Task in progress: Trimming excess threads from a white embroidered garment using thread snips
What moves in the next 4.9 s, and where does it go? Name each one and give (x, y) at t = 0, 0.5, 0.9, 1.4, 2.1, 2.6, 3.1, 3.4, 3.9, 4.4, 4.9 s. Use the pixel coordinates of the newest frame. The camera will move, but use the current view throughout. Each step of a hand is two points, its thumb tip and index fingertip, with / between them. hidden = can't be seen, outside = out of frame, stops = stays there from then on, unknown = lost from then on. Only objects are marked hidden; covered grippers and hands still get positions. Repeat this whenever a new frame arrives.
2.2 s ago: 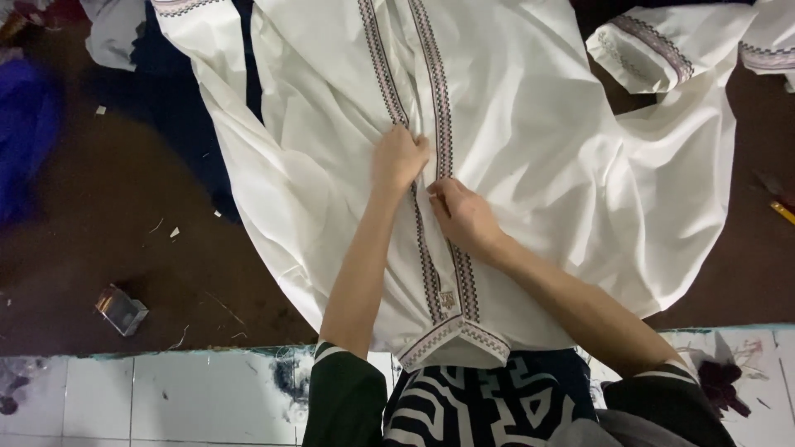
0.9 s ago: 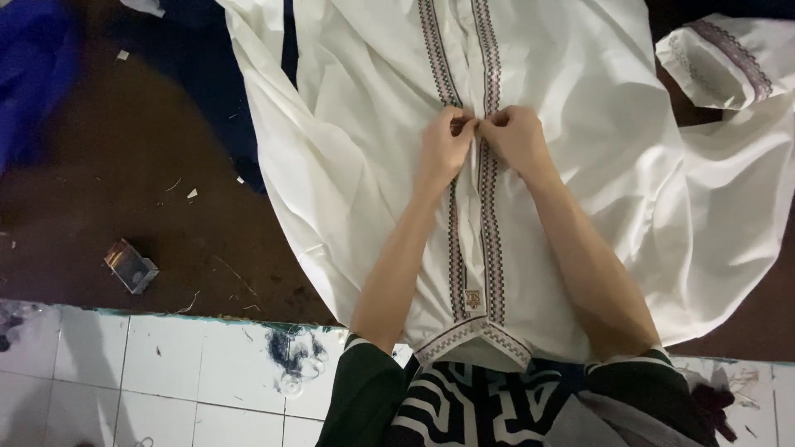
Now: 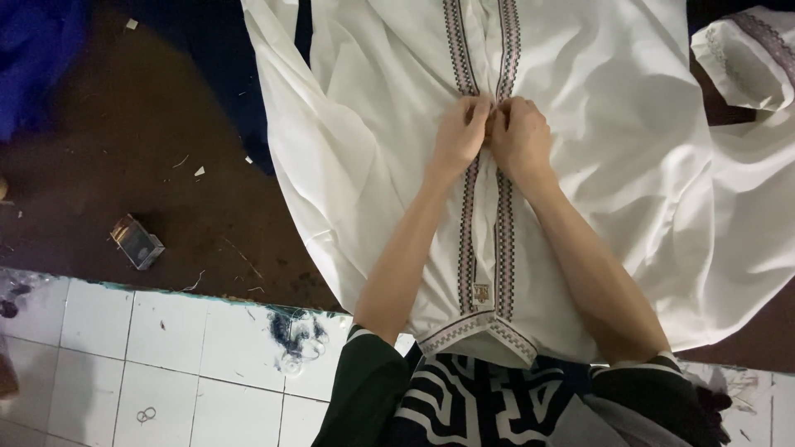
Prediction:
white embroidered shirt: (487, 137) (486, 138) (489, 139) (506, 172) (500, 192) (503, 184) (505, 189) stops
left hand: (488, 95)/(491, 103) (492, 111)/(492, 108) (479, 111)/(477, 103) (428, 205)/(403, 169) (496, 164)/(480, 156) (492, 150)/(485, 153) (498, 141)/(488, 143) (490, 138)/(484, 136) (494, 143)/(488, 134) (499, 138)/(496, 135) (499, 136)/(498, 135)
right hand: (500, 114)/(503, 114) (504, 115)/(504, 115) (517, 105)/(522, 94) (574, 206)/(606, 169) (524, 145)/(546, 107) (531, 142)/(546, 110) (537, 134)/(548, 113) (535, 139)/(543, 130) (522, 154)/(528, 153) (519, 148)/(527, 150) (513, 142)/(517, 146)

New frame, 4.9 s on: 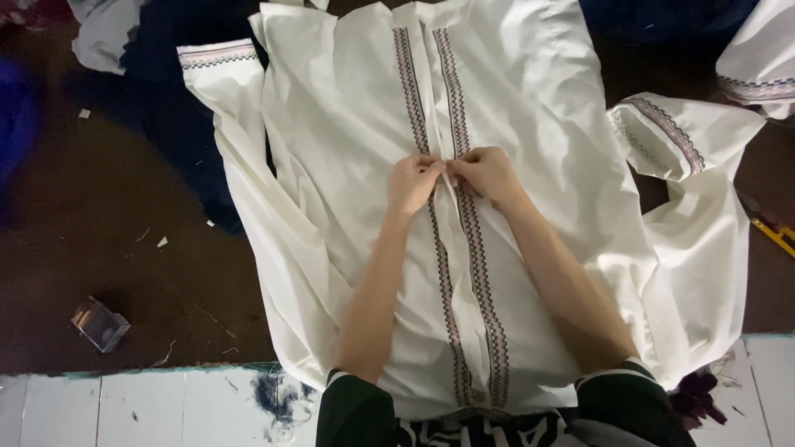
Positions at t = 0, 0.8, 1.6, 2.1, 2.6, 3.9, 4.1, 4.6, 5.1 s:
white embroidered shirt: (450, 214) (450, 211) (451, 209) (449, 213) (453, 216) (443, 201) (443, 204) (444, 199) (448, 196)
left hand: (436, 163)/(437, 163) (436, 156)/(442, 162) (444, 164)/(445, 161) (441, 123)/(422, 125) (423, 113)/(418, 115) (429, 111)/(431, 111) (429, 110)/(432, 111) (430, 115)/(431, 117) (436, 98)/(434, 106)
right hand: (451, 167)/(456, 170) (453, 172)/(455, 170) (454, 170)/(460, 160) (452, 173)/(452, 161) (435, 182)/(421, 169) (439, 121)/(449, 125) (440, 117)/(447, 118) stops

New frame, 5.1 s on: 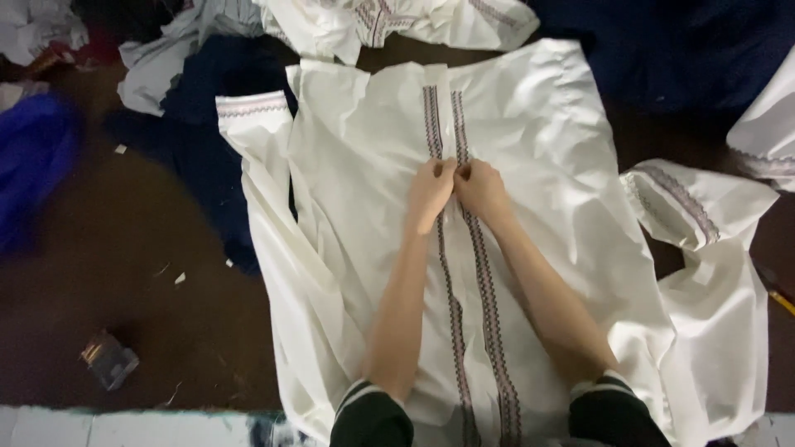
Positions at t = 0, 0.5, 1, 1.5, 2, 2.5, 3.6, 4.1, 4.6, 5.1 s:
left hand: (452, 164)/(450, 169) (451, 178)/(453, 171) (451, 180)/(453, 170) (448, 156)/(445, 150) (437, 135)/(437, 126) (419, 136)/(411, 133) (424, 131)/(427, 129) (434, 131)/(435, 127) (437, 131)/(437, 129) (442, 117)/(444, 122)
right hand: (449, 180)/(457, 181) (461, 180)/(459, 179) (466, 177)/(461, 172) (454, 182)/(457, 163) (450, 187)/(443, 166) (450, 189)/(437, 171) (448, 142)/(452, 140) (444, 137)/(451, 138) (445, 136)/(446, 133) (442, 134)/(445, 133)

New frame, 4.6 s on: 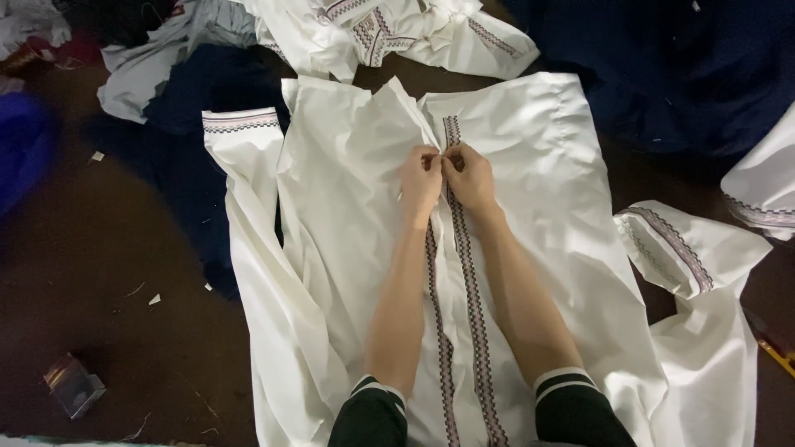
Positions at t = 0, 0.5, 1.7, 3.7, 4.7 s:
white embroidered shirt: (451, 273) (450, 273) (446, 269) (464, 358) (473, 353)
yellow thread snips: (776, 356) (776, 356) (776, 356) hidden (506, 354)
left hand: (435, 155)/(435, 153) (442, 143)/(442, 147) (288, 165)/(264, 164) outside (460, 269)/(460, 269)
right hand: (443, 160)/(444, 156) (440, 158)/(443, 157) (575, 137)/(613, 129) unknown

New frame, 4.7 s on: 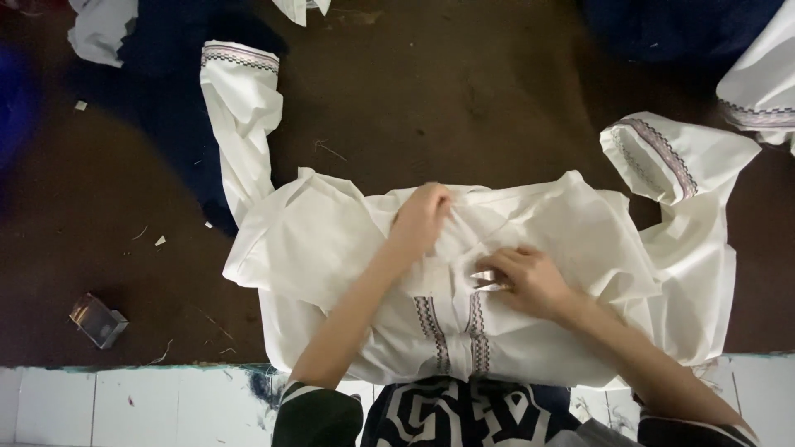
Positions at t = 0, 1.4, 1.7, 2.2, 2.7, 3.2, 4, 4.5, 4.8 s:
white embroidered shirt: (460, 279) (441, 278) (448, 296) (453, 306) (453, 312) (446, 302) (450, 305) (446, 307) (443, 300)
yellow thread snips: (493, 281) (527, 226) (473, 268) (532, 261) (477, 299) (458, 322) (436, 309) (477, 314) (443, 317)
left hand: (447, 202)/(447, 203) (267, 255)/(261, 242) (435, 290)/(431, 266) (408, 348)/(397, 340) (433, 283)/(412, 269) (432, 270)/(414, 253) (427, 249)/(416, 238) (429, 250)/(420, 236) (427, 246)/(416, 229)
right hand: (487, 289)/(480, 262) (505, 229)/(497, 209) (467, 278)/(450, 265) (506, 260)/(503, 260) (449, 303)/(438, 285) (445, 301)/(434, 292) (454, 299)/(447, 297) (456, 310)/(452, 297) (457, 293)/(438, 282)

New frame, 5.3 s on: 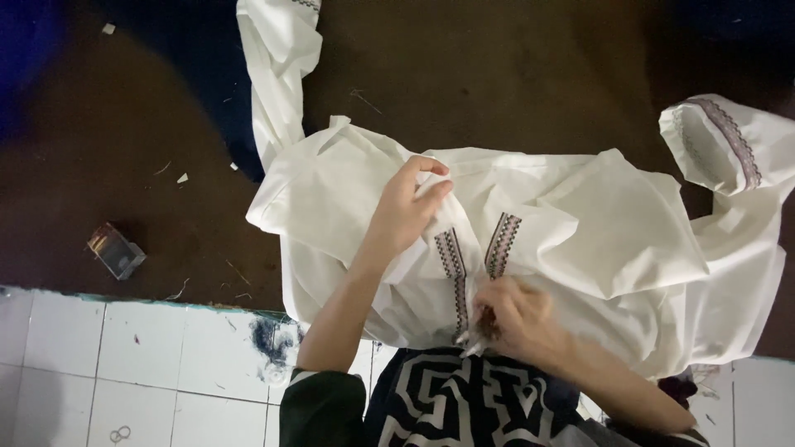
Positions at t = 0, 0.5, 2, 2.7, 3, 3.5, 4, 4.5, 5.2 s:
white embroidered shirt: (478, 248) (477, 252) (481, 248) (481, 251) (482, 251) (483, 251) (495, 251) (497, 254) (478, 249)
yellow thread snips: (477, 335) (490, 258) (606, 264) (531, 248) (551, 269) (572, 272) (543, 276) (603, 247) (546, 352)
left hand: (451, 182)/(447, 174) (466, 196)/(463, 183) (454, 390)/(465, 349) (469, 271)/(462, 260) (458, 284)/(458, 290) (422, 306)/(418, 268) (499, 266)/(501, 271) (495, 280)/(506, 270) (397, 285)/(382, 249)
right hand: (483, 301)/(479, 294) (477, 267)/(491, 254) (576, 255)/(577, 239) (518, 247)/(508, 239) (528, 264)/(521, 259) (541, 263)/(539, 265) (510, 270)/(518, 258) (562, 226)/(552, 209) (531, 371)/(520, 358)

